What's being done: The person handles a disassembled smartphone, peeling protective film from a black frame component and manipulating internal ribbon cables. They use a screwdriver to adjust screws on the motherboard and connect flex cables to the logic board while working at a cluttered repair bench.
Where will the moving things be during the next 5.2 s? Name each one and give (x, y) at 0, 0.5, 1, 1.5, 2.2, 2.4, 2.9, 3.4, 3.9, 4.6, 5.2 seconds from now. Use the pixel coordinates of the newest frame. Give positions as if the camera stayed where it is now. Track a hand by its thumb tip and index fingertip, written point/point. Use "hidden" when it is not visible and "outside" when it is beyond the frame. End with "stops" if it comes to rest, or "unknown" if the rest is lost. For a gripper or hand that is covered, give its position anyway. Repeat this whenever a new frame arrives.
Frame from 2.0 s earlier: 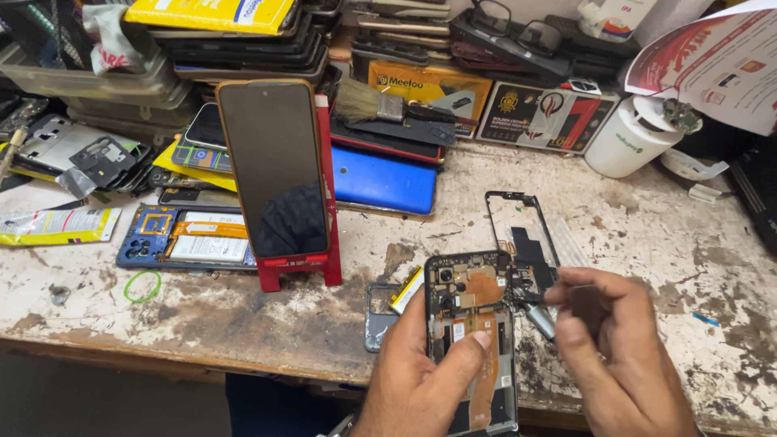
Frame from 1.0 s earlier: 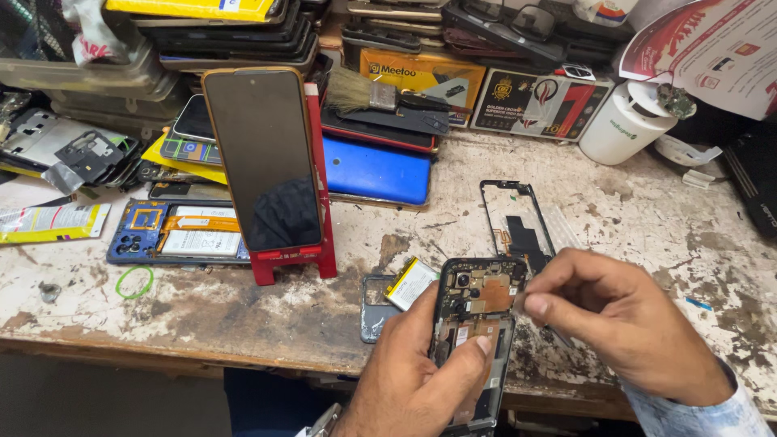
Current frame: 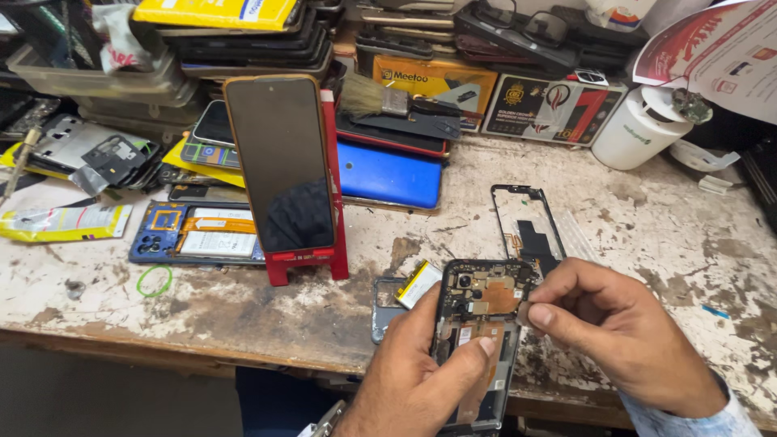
opened smartphone chassis: (477, 348) (470, 341) (474, 345) (468, 335) (476, 335) (468, 337) (460, 336) (469, 349) (477, 347) (488, 343) (482, 366)
phone motherboard with copper shield: (488, 294) (475, 283) (481, 290) (471, 276) (477, 286) (468, 283) (451, 275) (455, 297) (465, 309) (472, 316) (472, 325)
flat metal pry tool: (528, 313) (555, 351) (606, 318) (618, 325) (546, 353) (526, 360) (548, 340) (568, 321) (563, 333) (569, 320) (523, 302)
left hand: (482, 343)/(492, 292) (475, 335)/(473, 272) (483, 338)/(483, 284) (476, 324)/(473, 270) (481, 332)/(479, 281) (476, 331)/(475, 280) (470, 328)/(467, 282) (471, 317)/(469, 292) (484, 324)/(470, 282) (489, 330)/(471, 286) (496, 358)/(483, 299)
right hand: (535, 311)/(537, 305) (509, 379)/(540, 289) (532, 306)/(528, 290) (546, 317)/(546, 317) (503, 308)/(520, 298) (501, 322)/(511, 307) (580, 305)/(557, 292) (537, 309)/(538, 298) (522, 299)/(530, 289) (517, 289)/(519, 280) (532, 298)/(527, 304)

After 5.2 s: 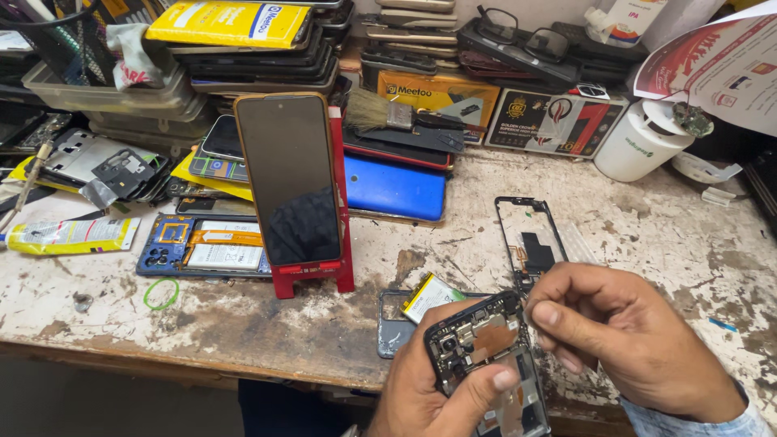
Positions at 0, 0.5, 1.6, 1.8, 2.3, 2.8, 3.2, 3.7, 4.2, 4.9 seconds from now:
opened smartphone chassis: (492, 379) (494, 384) (488, 369) (489, 371) (484, 370) (428, 362) (422, 360) (443, 369) (447, 371) (456, 382)
phone motherboard with copper shield: (481, 337) (483, 337) (475, 323) (478, 325) (471, 321) (411, 308) (403, 303) (438, 315) (446, 319) (457, 330)
flat metal pry tool: (532, 313) (540, 321) (537, 313) (538, 316) (533, 313) (636, 285) (640, 318) (621, 315) stops
silver precision screwdriver: (560, 330) (560, 330) (560, 330) (560, 330) (560, 330) (560, 330) (560, 330) (559, 329) (637, 345) (562, 328)
left hand: (506, 371)/(492, 311) (507, 378)/(500, 317) (499, 362)/(490, 310) (501, 364)/(497, 316) (496, 360)/(489, 313) (436, 337)/(418, 278) (393, 305)/(451, 308) (383, 286)/(468, 273) (391, 288)/(475, 278) (407, 299)/(484, 293)
right hand: (541, 310)/(536, 315) (548, 315)/(545, 320) (540, 313)/(540, 317) (542, 310)/(540, 323) (536, 310)/(536, 321) (621, 291)/(624, 288) (620, 308)/(629, 303) (587, 367)/(586, 349) (634, 361)/(637, 334) (582, 337)/(599, 320)

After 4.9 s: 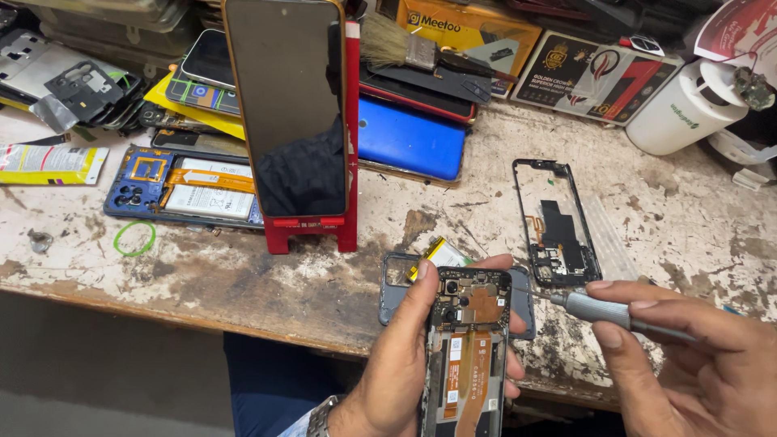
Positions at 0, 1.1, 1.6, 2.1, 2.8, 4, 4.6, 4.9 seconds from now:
opened smartphone chassis: (466, 357) (466, 363) (462, 360) (463, 361) (461, 353) (476, 352) (490, 374) (488, 373)
phone motherboard with copper shield: (472, 302) (475, 309) (468, 305) (472, 306) (469, 296) (483, 293) (502, 319) (500, 317)
silver precision screwdriver: (603, 312) (588, 311) (580, 305) (600, 308) (593, 303) (637, 307) (618, 333) (663, 338)
left hand: (420, 265)/(504, 263) (425, 269)/(504, 268) (419, 267)/(502, 266) (421, 267)/(501, 268) (418, 258)/(499, 259) (441, 250)/(509, 264) (460, 274)/(538, 324) (454, 271)/(531, 325)
right hand: (613, 320)/(636, 304) (564, 332)/(577, 297) (577, 318)/(592, 262) (567, 335)/(586, 264) (571, 331)/(595, 261) (609, 305)/(610, 293) (576, 334)/(577, 316) (617, 340)/(610, 330)

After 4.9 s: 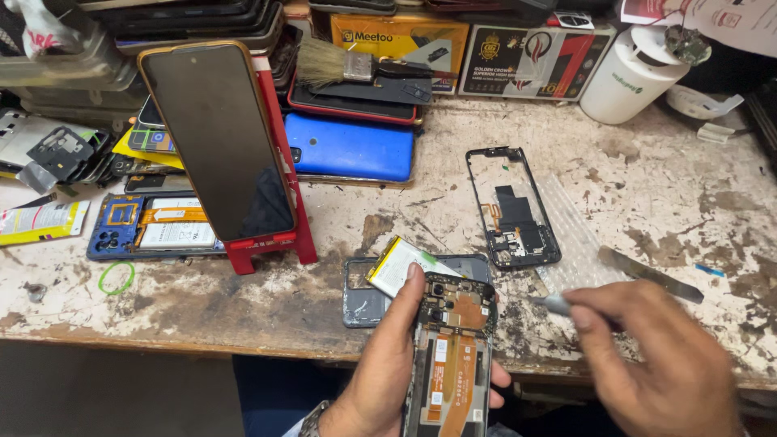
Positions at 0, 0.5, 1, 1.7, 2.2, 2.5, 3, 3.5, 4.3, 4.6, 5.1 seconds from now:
opened smartphone chassis: (452, 362) (444, 356) (442, 355) (434, 351) (445, 350) (450, 351) (453, 337) (464, 318) (451, 300) (444, 295) (444, 296)
phone motherboard with copper shield: (459, 307) (446, 302) (445, 302) (437, 296) (445, 297) (452, 296) (444, 287) (443, 272) (435, 267) (419, 261) (414, 268)
flat metal pry tool: (651, 276) (651, 276) (640, 274) (607, 294) (566, 319) (538, 331) (450, 372) (454, 362) (425, 369) (424, 361) (432, 360)
silver precision screwdriver: (561, 305) (531, 307) (517, 311) stops
left hand: (408, 269)/(493, 311) (385, 270)/(488, 284) (377, 272)/(484, 287) (366, 263)/(477, 281) (380, 271)/(484, 281) (373, 270)/(489, 283) (372, 271)/(462, 235) (383, 294)/(436, 213) (410, 313)/(419, 211) (410, 310)/(398, 211) (415, 328)/(381, 216)
right hand: (576, 314)/(569, 306) (535, 326)/(553, 319) (641, 280)/(656, 266) (670, 284)/(670, 289) (597, 323)/(584, 320) (516, 331)/(508, 314) (483, 333)/(488, 315) (493, 337)/(500, 324) (469, 351)/(486, 346) (470, 346)/(478, 343) (471, 359)/(477, 340)

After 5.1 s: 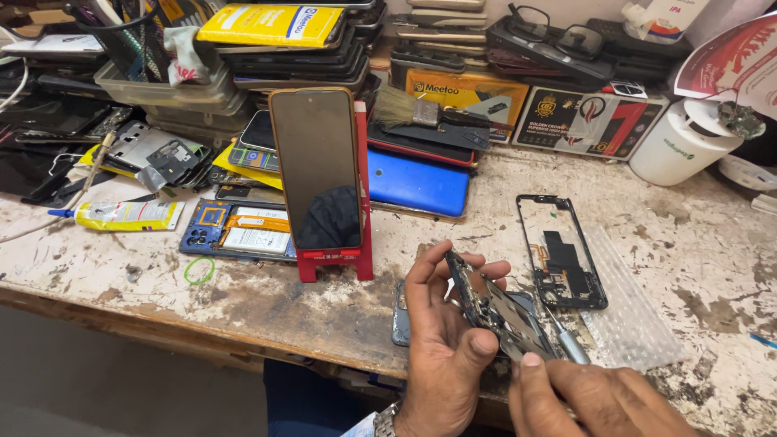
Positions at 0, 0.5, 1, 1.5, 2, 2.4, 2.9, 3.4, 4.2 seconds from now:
opened smartphone chassis: (504, 316) (494, 318) (472, 306) (472, 300) (464, 303) (455, 306) stops
phone motherboard with copper shield: (477, 288) (464, 282) (467, 287) (468, 282) (476, 288) (479, 294) (481, 300) stops
flat metal pry tool: (515, 348) (586, 384) (555, 320) (526, 363) (559, 314) (560, 311) hidden hidden hidden
left hand: (483, 336)/(445, 241) (451, 298)/(436, 239) (461, 312)/(441, 240) (488, 317)/(430, 240) (486, 365)/(434, 231) (470, 374)/(443, 231) (469, 387)/(450, 235) (471, 385)/(452, 240) (466, 377)/(449, 234)
right hand: (517, 386)/(526, 367) (548, 352)/(566, 341) (504, 341)/(513, 306) (506, 327)/(511, 297) (517, 315)/(507, 295) (510, 326)/(506, 258) (499, 363)/(496, 262) (499, 362)/(504, 259) (507, 364)/(508, 261)

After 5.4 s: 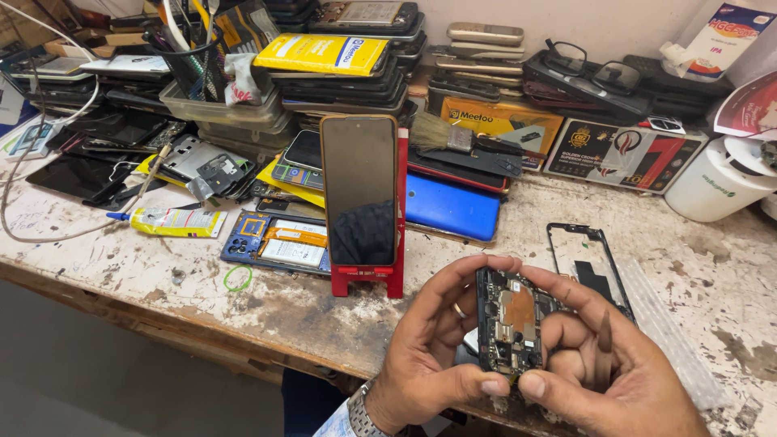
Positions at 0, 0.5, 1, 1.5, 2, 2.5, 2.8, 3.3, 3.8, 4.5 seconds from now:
opened smartphone chassis: (488, 323) (487, 321) (488, 318) (484, 311) (484, 313) (502, 340) (504, 364) (495, 385) (493, 395) (496, 407)
phone motherboard with copper shield: (515, 322) (520, 320) (524, 316) (522, 309) (518, 309) (507, 323) (501, 310) (504, 310) (506, 324) (532, 338)
flat metal pry tool: (603, 352) (612, 353) (620, 350) (609, 339) (584, 355) (562, 371) (585, 357) (624, 333) (622, 359) hidden
left hand: (501, 389)/(485, 255) (500, 385)/(487, 254) (499, 384)/(484, 249) (503, 371)/(477, 246) (498, 374)/(478, 249) (479, 367)/(485, 253) (447, 318)/(484, 250) (437, 285)/(501, 279) (508, 346)/(504, 296) (525, 360)/(519, 318)
right hand: (534, 382)/(539, 286) (538, 382)/(550, 281) (543, 380)/(554, 275) (534, 362)/(552, 266) (533, 366)/(546, 264) (507, 392)/(534, 302) (520, 368)/(540, 296) (559, 330)/(553, 305) (566, 357)/(563, 338) (558, 401)/(565, 374)

